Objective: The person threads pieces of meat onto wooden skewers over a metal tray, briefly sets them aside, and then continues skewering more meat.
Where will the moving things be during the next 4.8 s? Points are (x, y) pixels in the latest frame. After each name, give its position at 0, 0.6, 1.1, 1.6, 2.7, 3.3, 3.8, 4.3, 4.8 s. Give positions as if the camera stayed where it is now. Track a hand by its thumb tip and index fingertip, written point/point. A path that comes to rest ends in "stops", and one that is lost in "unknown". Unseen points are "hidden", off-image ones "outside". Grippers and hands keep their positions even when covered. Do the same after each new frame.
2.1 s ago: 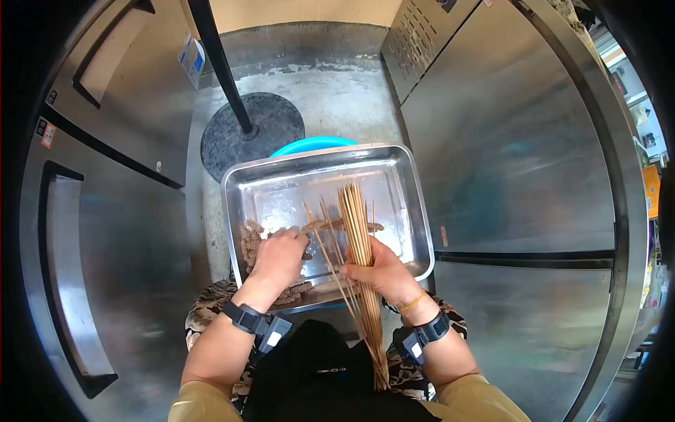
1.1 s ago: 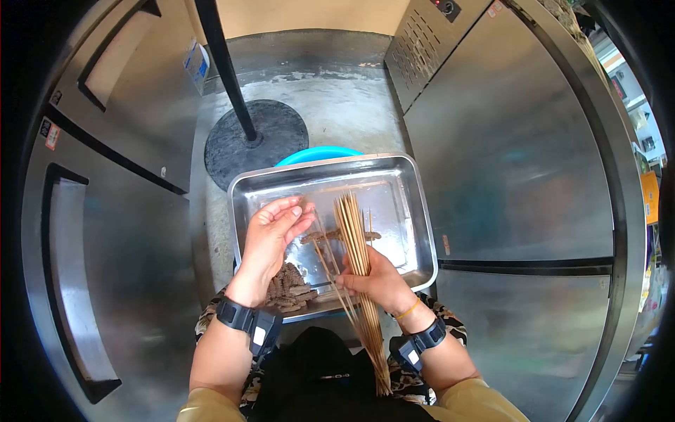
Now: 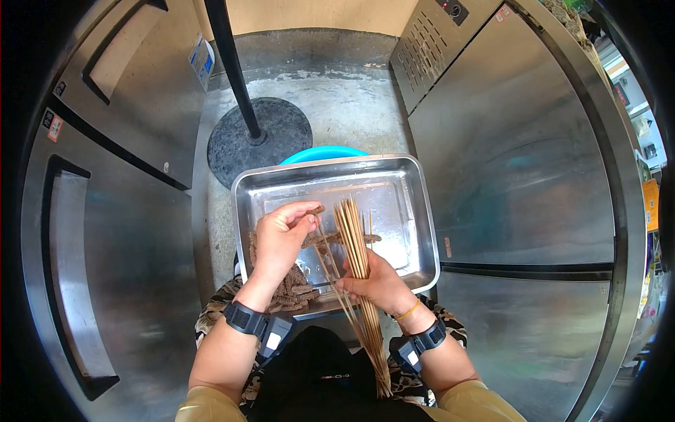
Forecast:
bundle of wooden skewers: (363, 292) (373, 291) (379, 291) (379, 290) (366, 293) (383, 288) (379, 287) (371, 288) (368, 292)
brown meat piece: (317, 210) (345, 235) (330, 239) (330, 238) hidden hidden hidden hidden hidden
brown meat piece: hidden hidden hidden hidden (315, 207) (352, 226) (350, 226) hidden hidden
left hand: (311, 217)/(317, 205) (336, 244)/(344, 231) (305, 288)/(307, 280) (322, 254)/(324, 250) (313, 217)/(315, 202) (322, 255)/(322, 252) (318, 291)/(320, 282) (316, 216)/(327, 208) (312, 211)/(320, 195)
right hand: (339, 284)/(347, 266) (351, 274)/(357, 255) (364, 272)/(363, 256) (358, 274)/(359, 250) (339, 281)/(344, 253) (361, 267)/(368, 247) (362, 265)/(364, 243) (351, 270)/(353, 253) (344, 282)/(347, 264)

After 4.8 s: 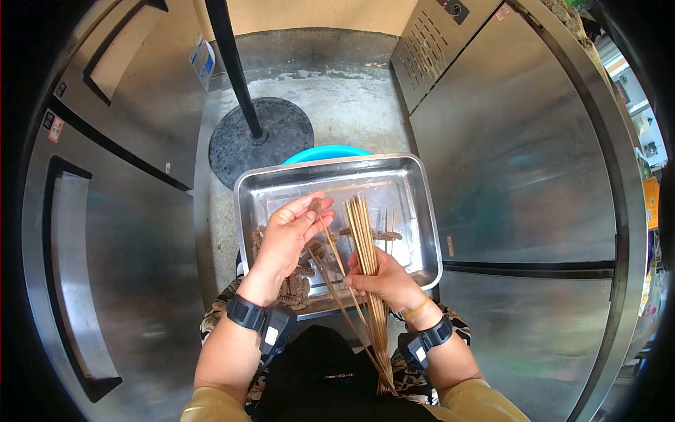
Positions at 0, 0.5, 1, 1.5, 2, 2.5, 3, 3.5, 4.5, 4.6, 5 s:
brown meat piece: (315, 206) (317, 204) (339, 225) (349, 233) (344, 239) (339, 239) hidden hidden hidden hidden hidden
brown meat piece: hidden hidden hidden hidden hidden hidden (309, 214) (314, 207) (323, 202) (322, 202) (328, 204)
left hand: (315, 210)/(323, 194) (318, 212)/(324, 194) (335, 232)/(347, 216) (345, 245)/(351, 227) (310, 234)/(306, 223) (298, 260)/(307, 245) (309, 211)/(318, 206) (315, 210)/(321, 198) (315, 200)/(327, 200) (314, 200)/(326, 198) (319, 202)/(329, 201)
right hand: (348, 281)/(351, 263) (346, 280)/(352, 263) (353, 275)/(359, 259) (370, 265)/(368, 250) (370, 269)/(362, 270) (364, 270)/(361, 264) (360, 268)/(359, 262) (347, 270)/(347, 261) (343, 274)/(343, 268) stops

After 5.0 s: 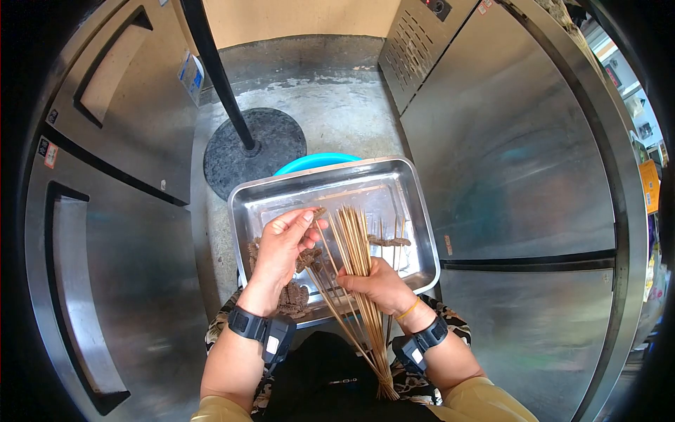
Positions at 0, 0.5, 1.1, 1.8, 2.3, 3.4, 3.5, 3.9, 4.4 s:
bundle of wooden skewers: (365, 300) (369, 296) (367, 296) (367, 298) (366, 298) (382, 300) (385, 300) (391, 294) (385, 294)
brown meat piece: (319, 213) (335, 234) (327, 239) hidden hidden hidden hidden hidden hidden
brown meat piece: hidden hidden hidden (314, 211) (317, 214) (342, 240) (345, 240) (353, 230) (343, 233)
left hand: (309, 212)/(320, 210) (328, 236)/(332, 230) (311, 222)/(318, 208) (313, 218)/(318, 204) (314, 220)/(321, 204) (287, 236)/(283, 220) (275, 246)/(273, 231) (294, 273)/(299, 259) (298, 254)/(302, 241)
right hand: (339, 280)/(338, 275) (346, 274)/(347, 269) (347, 273)/(342, 267) (340, 281)/(343, 274) (338, 281)/(342, 275) (365, 275)/(362, 271) (367, 277)/(367, 271) (374, 265)/(374, 261) (362, 269)/(362, 265)

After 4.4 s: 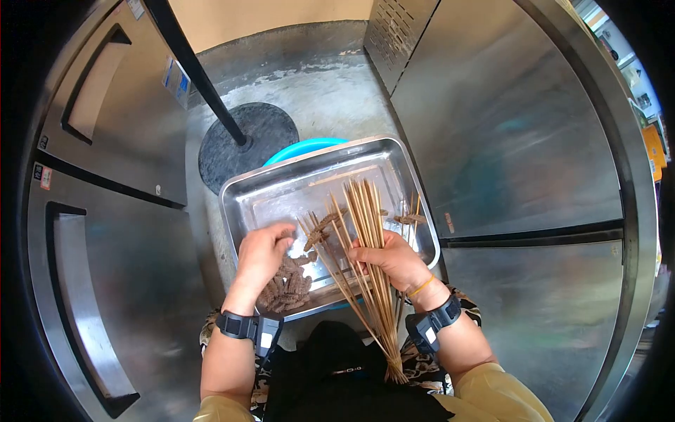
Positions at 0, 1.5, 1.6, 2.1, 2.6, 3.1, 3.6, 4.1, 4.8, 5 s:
bundle of wooden skewers: (379, 277) (362, 283) (362, 282) (363, 282) (364, 282) (364, 282) (371, 279) stops
brown meat piece: (288, 234) (308, 200) (310, 201) (303, 196) (308, 200) (310, 204) (334, 214) (335, 224) hidden hidden
left hand: (290, 243)/(293, 229) (305, 210)/(307, 195) (306, 211)/(309, 196) (300, 205)/(300, 190) (305, 209)/(305, 194) (306, 213)/(309, 200) (327, 230)/(332, 219) (291, 211)/(284, 205) (285, 249)/(286, 240) (290, 235)/(286, 229)
right hand: (353, 253)/(353, 249) (334, 266)/(337, 261) (334, 267)/(338, 260) (333, 266)/(337, 260) (336, 264)/(339, 259) (334, 264)/(339, 259) (342, 258)/(347, 253) (358, 255)/(354, 248) (356, 255)/(355, 248) (351, 255)/(351, 247)

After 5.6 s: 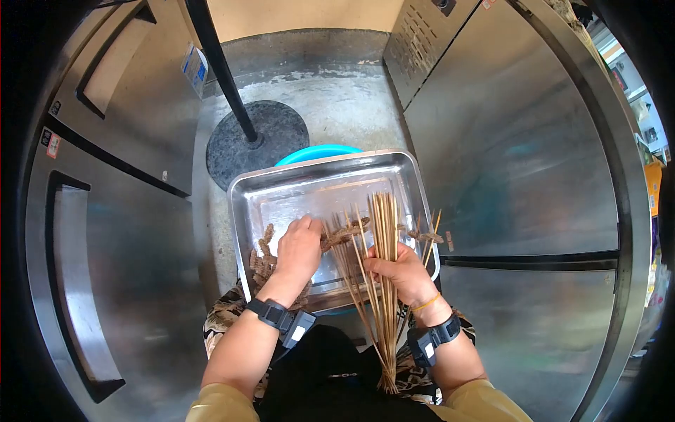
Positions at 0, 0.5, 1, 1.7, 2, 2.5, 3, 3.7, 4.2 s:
bundle of wooden skewers: (386, 290) (380, 289) (367, 289) (367, 291) (372, 289) (379, 290) (383, 289) (366, 290) (363, 292)
brown meat piece: hidden (308, 209) (315, 203) (318, 206) (338, 219) hidden hidden hidden hidden
left hand: (315, 245)/(317, 231) (303, 210)/(309, 206) (314, 212)/(316, 200) (317, 216)/(319, 200) (329, 230)/(336, 218) (291, 212)/(294, 205) (306, 268)/(307, 254) (300, 205)/(302, 195) (308, 209)/(310, 196)
right hand: (368, 262)/(369, 256) (359, 264)/(360, 257) (342, 269)/(345, 263) (341, 272)/(345, 266) (347, 268)/(351, 262) (366, 262)/(360, 256) (366, 258)/(364, 252) (341, 266)/(342, 262) (337, 271)/(339, 267)

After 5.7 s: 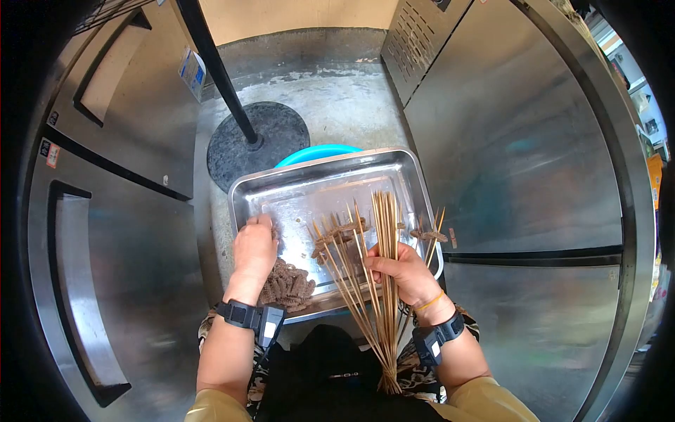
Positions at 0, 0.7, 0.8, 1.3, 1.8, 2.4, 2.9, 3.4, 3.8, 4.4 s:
bundle of wooden skewers: (387, 289) (367, 290) (366, 290) (364, 292) (362, 292) (361, 293) (371, 291) stops
brown meat piece: hidden (310, 202) (307, 201) (296, 190) (310, 203) (317, 207) (346, 231) (341, 235) hidden hidden
left hand: (272, 240)/(267, 227) (307, 209)/(310, 200) (305, 209)/(308, 200) (297, 202)/(297, 188) (308, 210)/(310, 198) (312, 217)/(314, 203) (331, 236)/(338, 225) (337, 242)/(342, 227) (276, 247)/(269, 236) (290, 220)/(286, 212)
right hand: (369, 260)/(369, 256) (343, 267)/(344, 265) (341, 267)/(343, 263) (337, 271)/(340, 267) (337, 270)/(339, 267) (336, 270)/(339, 268) (346, 265)/(349, 263) (359, 271)/(346, 273) (362, 268)/(352, 269) (351, 266)/(350, 264)

